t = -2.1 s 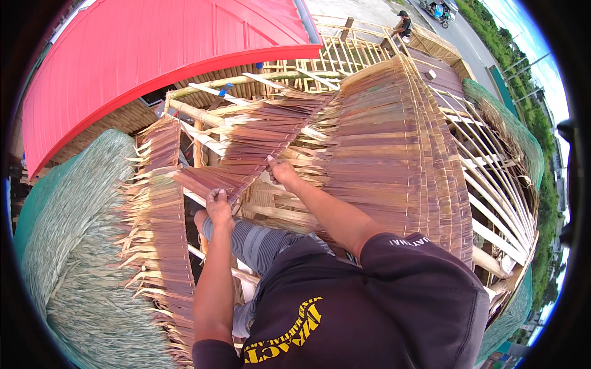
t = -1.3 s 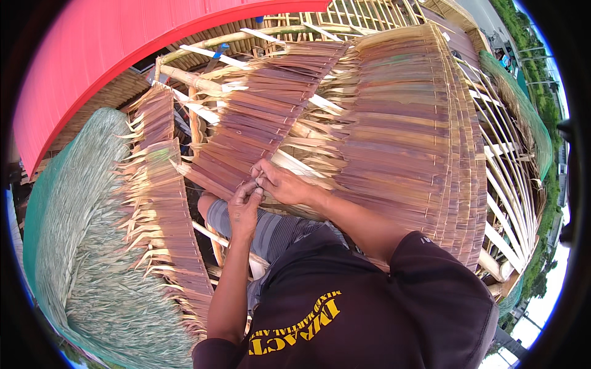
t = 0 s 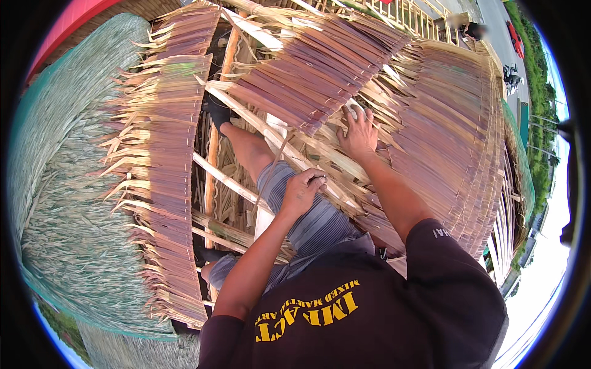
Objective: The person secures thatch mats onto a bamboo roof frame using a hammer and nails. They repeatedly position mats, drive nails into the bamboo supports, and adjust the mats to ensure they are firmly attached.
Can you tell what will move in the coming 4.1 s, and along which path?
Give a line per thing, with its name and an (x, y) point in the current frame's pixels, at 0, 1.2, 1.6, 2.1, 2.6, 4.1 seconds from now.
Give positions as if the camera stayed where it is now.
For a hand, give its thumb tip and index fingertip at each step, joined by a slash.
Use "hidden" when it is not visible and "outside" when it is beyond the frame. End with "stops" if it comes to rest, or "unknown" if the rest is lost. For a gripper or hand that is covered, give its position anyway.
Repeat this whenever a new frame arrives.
left hand: (321, 181)/(325, 177) (319, 175)/(320, 169) (314, 167)/(314, 161) (313, 172)/(314, 168) (265, 234)/(262, 226) (268, 307)/(265, 307)
right hand: (341, 130)/(346, 108) (317, 165)/(315, 162) (310, 164)/(307, 161) (318, 167)/(320, 167) (318, 163)/(317, 164) (308, 153)/(306, 151)

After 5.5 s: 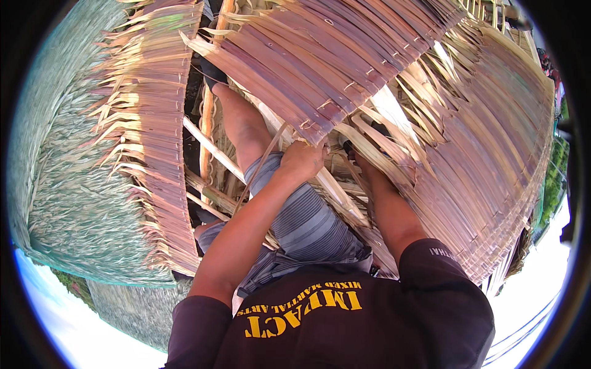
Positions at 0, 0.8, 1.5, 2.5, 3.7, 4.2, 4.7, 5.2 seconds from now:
brown palm thatch mat: (337, 51) (337, 51) (337, 51) (337, 51) (337, 51) (337, 51) (348, 20) (303, 6)
claw hammer: hidden hidden hidden (328, 132) (315, 196) (314, 190) (399, 67) (393, 31)
left hand: (325, 152)/(321, 144) (319, 150)/(315, 145) (309, 145)/(305, 141) (292, 137)/(295, 138) (268, 196)/(264, 190) (281, 204)/(282, 197) (275, 134)/(274, 119) (251, 92)/(245, 91)
right hand: (358, 138)/(354, 137) (337, 138)/(335, 135) (313, 155)/(314, 147) (342, 120)/(341, 127) (307, 201)/(304, 194) (301, 209)/(299, 197) (385, 51)/(382, 59) (359, 25)/(367, 33)

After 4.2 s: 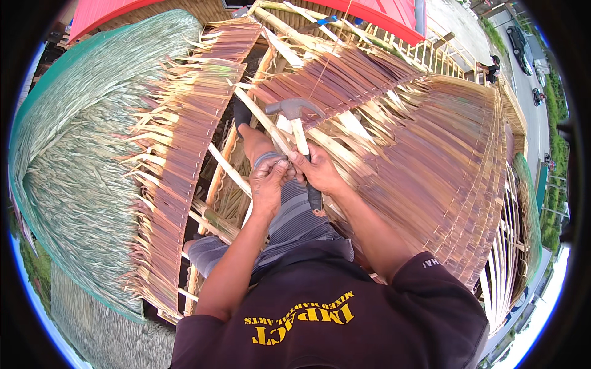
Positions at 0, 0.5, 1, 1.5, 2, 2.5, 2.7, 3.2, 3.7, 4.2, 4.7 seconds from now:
brown palm thatch mat: (337, 81) (334, 81) (304, 62) (178, 38) (217, 59) (224, 67) (224, 67) (219, 68) (220, 69) (220, 70) (215, 62)
claw hammer: (302, 143) (365, 111) (350, 77) (218, 25) (246, 55) (252, 64) (251, 62) (251, 75) (245, 82) (240, 74) (251, 57)
left hand: (280, 161)/(281, 159) (283, 132)/(283, 127) (276, 98)/(272, 99) (183, 86)/(180, 89) (221, 88)/(218, 89) (222, 99)/(221, 98) (232, 92)/(230, 91) (237, 89)/(235, 89) (238, 90)/(235, 89) (238, 95)/(231, 88) (245, 69)/(242, 68)
right hand: (293, 152)/(293, 154) (355, 100)/(355, 107) (332, 75)/(338, 81) (207, 36)/(214, 36) (241, 62)/(247, 61) (248, 69)/(256, 68) (246, 67)/(254, 66) (251, 81)/(256, 78) (245, 85)/(251, 83) (242, 83)/(244, 79) (244, 64)/(248, 68)

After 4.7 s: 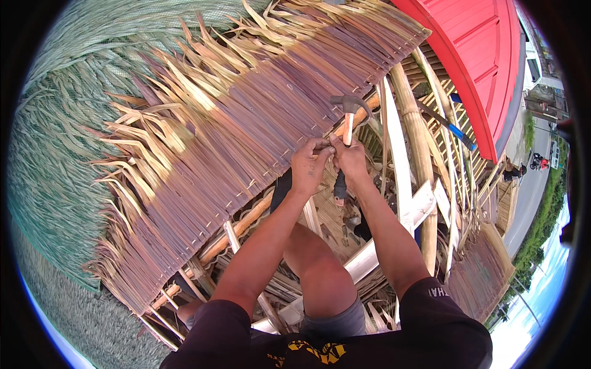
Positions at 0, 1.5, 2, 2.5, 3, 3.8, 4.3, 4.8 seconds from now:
brown palm thatch mat: (282, 97) (327, 79) (324, 82) (309, 84) (197, 345) stops
brown palm thatch mat: (434, 343) (434, 343) (434, 343) (434, 343) (434, 343) outside outside outside
claw hammer: (348, 131) (393, 90) (415, 83) (397, 86) (168, 275) outside outside outside
left hand: (330, 152)/(324, 143) (376, 85)/(372, 83) (371, 88)/(368, 79) (342, 108)/(344, 87) (170, 271)/(166, 261) outside outside outside
right hand: (332, 137)/(333, 147) (398, 119)/(398, 90) (407, 102)/(413, 73) (394, 109)/(401, 86) (187, 286)/(179, 277) outside outside outside

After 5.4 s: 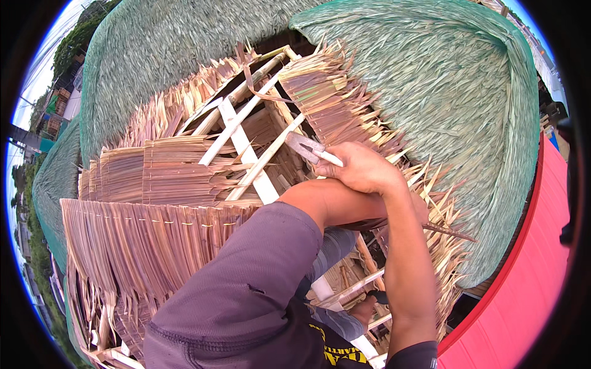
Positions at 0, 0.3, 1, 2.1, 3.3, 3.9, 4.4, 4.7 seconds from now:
brown palm thatch mat: (208, 240) (220, 237) (263, 251) (288, 202) (410, 169) (368, 163) (354, 151) (350, 155)
claw hammer: (328, 159) (286, 226) (297, 213) (296, 207) (392, 196) (354, 189) (334, 177) (333, 182)
left hand: (408, 225)/(406, 220) (389, 270)/(394, 265) (238, 195)/(232, 186) (244, 248)/(246, 243) (363, 120)/(360, 117) (327, 147)/(326, 145) (318, 153)/(317, 151) (318, 152)/(316, 151)
right hand: (315, 174)/(313, 162) (286, 241)/(281, 232) (293, 219)/(290, 203) (305, 211)/(297, 190) (396, 198)/(399, 183) (354, 191)/(357, 182) (332, 178)/(335, 173) (332, 182)/(336, 175)

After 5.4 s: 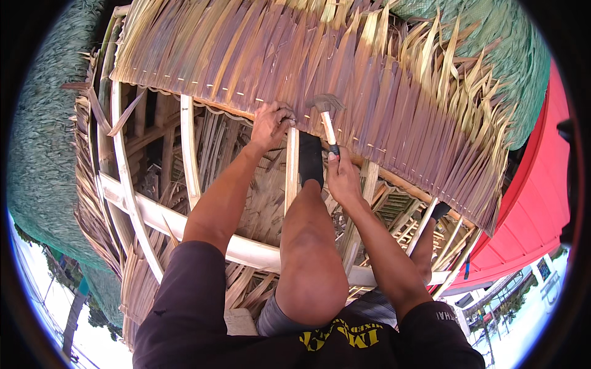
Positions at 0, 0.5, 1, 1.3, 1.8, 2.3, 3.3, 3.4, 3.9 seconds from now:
brown palm thatch mat: (323, 78) (326, 80) (321, 78) (321, 78) (323, 78) (322, 79) (375, 282) stops
claw hammer: (330, 129) (321, 143) (335, 118) (319, 134) (371, 111) (323, 145) (232, 297) (231, 293) (233, 299)
left hand: (291, 122)/(292, 118) (286, 123)/(286, 114) (273, 107)/(270, 105) (272, 106)/(270, 106) (273, 107)/(271, 107) (273, 109)/(269, 110) (243, 342)/(243, 333) (247, 326)/(244, 317) (250, 348)/(247, 342)
right hand: (329, 154)/(334, 149) (330, 168)/(337, 164) (338, 163)/(344, 161) (327, 156)/(335, 156) (346, 152)/(348, 151) (332, 157)/(337, 154) (251, 313)/(265, 294) (255, 310)/(266, 291) (252, 314)/(262, 300)

